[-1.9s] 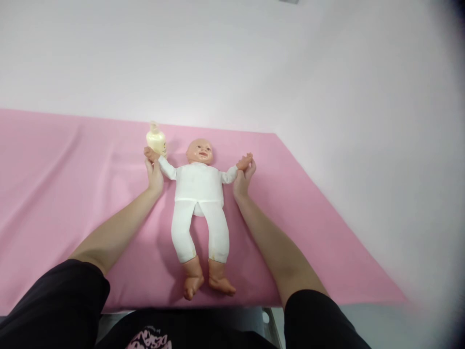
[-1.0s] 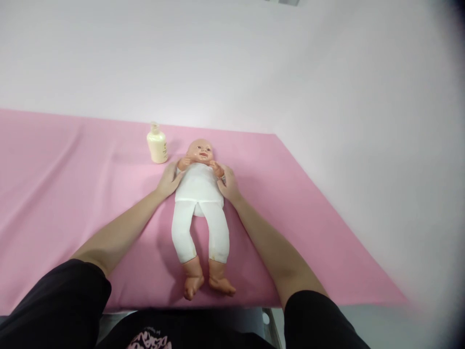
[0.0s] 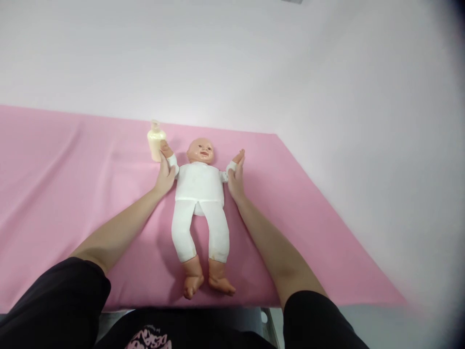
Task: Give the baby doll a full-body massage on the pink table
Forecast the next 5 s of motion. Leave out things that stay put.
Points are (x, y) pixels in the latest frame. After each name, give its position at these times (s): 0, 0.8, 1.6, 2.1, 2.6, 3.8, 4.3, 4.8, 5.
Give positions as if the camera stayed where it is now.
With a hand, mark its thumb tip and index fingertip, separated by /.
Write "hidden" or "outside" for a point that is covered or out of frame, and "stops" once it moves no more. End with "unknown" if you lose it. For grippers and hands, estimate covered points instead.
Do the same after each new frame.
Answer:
right hand: (229, 168)/(244, 154) (223, 169)/(224, 161) (212, 188)/(208, 176) (224, 170)/(229, 156) (228, 168)/(223, 171) (217, 177)/(220, 159) (224, 169)/(230, 153) (223, 170)/(228, 156) (222, 170)/(234, 153)

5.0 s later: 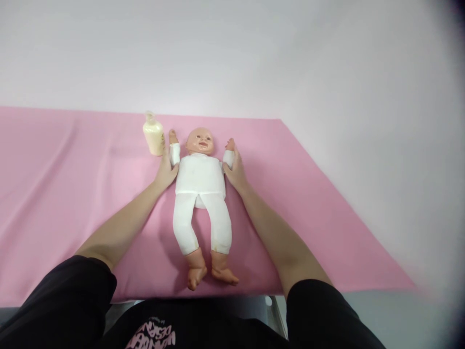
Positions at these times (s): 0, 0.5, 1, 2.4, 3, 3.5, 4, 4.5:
left hand: (182, 162)/(170, 143) (191, 176)/(181, 151) (183, 163)/(170, 143) (188, 171)/(177, 152) (182, 162)/(173, 145) (179, 162)/(176, 152) (180, 162)/(173, 147) (190, 181)/(188, 175)
right hand: (223, 161)/(235, 143) (214, 176)/(222, 150) (224, 162)/(230, 144) (219, 174)/(221, 154) (228, 162)/(236, 144) (225, 162)/(232, 145) (225, 160)/(235, 143) (214, 178)/(209, 166)

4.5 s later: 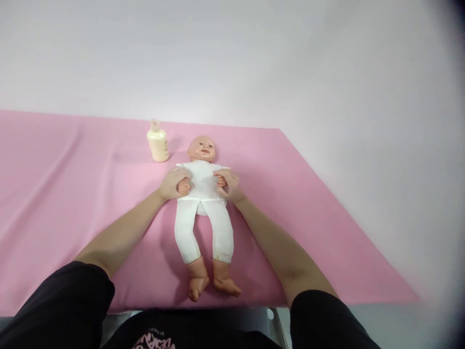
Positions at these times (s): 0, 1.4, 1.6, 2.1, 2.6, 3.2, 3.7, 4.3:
left hand: (192, 187)/(190, 181) (179, 165)/(177, 163) (180, 164)/(176, 156) (191, 187)/(191, 178) (178, 162)/(167, 147) (177, 162)/(175, 155) (177, 162)/(175, 155) (180, 168)/(171, 150)
right hand: (215, 185)/(211, 173) (223, 167)/(229, 152) (223, 167)/(234, 151) (212, 186)/(210, 177) unknown

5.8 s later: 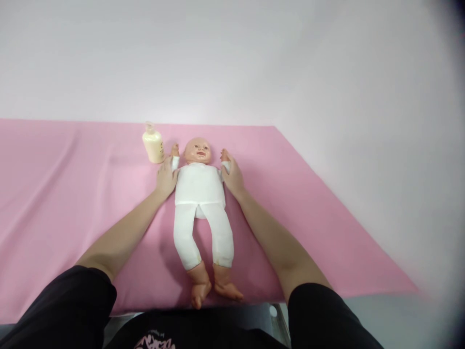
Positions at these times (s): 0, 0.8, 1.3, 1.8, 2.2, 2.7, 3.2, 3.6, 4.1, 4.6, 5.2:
left hand: (179, 168)/(173, 156) (183, 170)/(172, 154) (190, 187)/(190, 176) (180, 168)/(168, 152) (177, 169)/(172, 157) (177, 169)/(172, 158) (189, 187)/(187, 180) (182, 173)/(177, 161) (179, 167)/(173, 154) unknown
right hand: (222, 166)/(225, 153) (217, 170)/(225, 153) (209, 187)/(207, 176) unknown

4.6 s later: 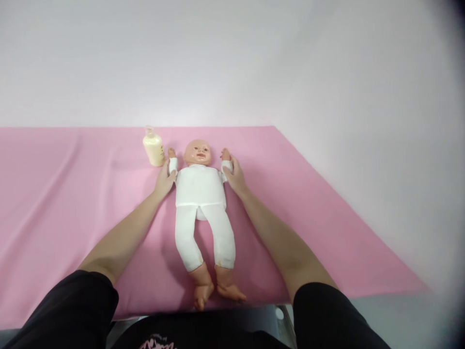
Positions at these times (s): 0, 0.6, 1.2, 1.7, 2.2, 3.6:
right hand: (223, 165)/(227, 153) (210, 191)/(204, 183) (226, 164)/(231, 151) (224, 164)/(224, 156) (222, 169)/(233, 151) (223, 170)/(224, 161)

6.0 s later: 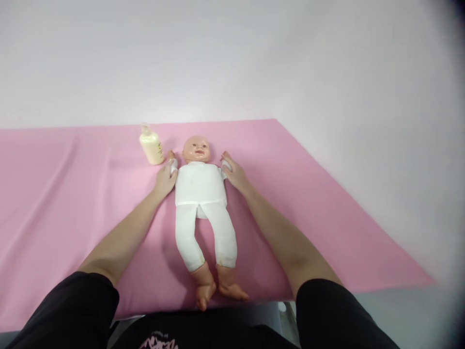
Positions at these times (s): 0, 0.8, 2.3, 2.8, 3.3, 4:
left hand: (178, 170)/(175, 160) (190, 191)/(189, 183) unknown
right hand: (221, 165)/(220, 155) (209, 190)/(203, 179) (252, 167)/(263, 158) (238, 204)/(236, 190) (241, 276)/(225, 263) (234, 199)/(219, 207)

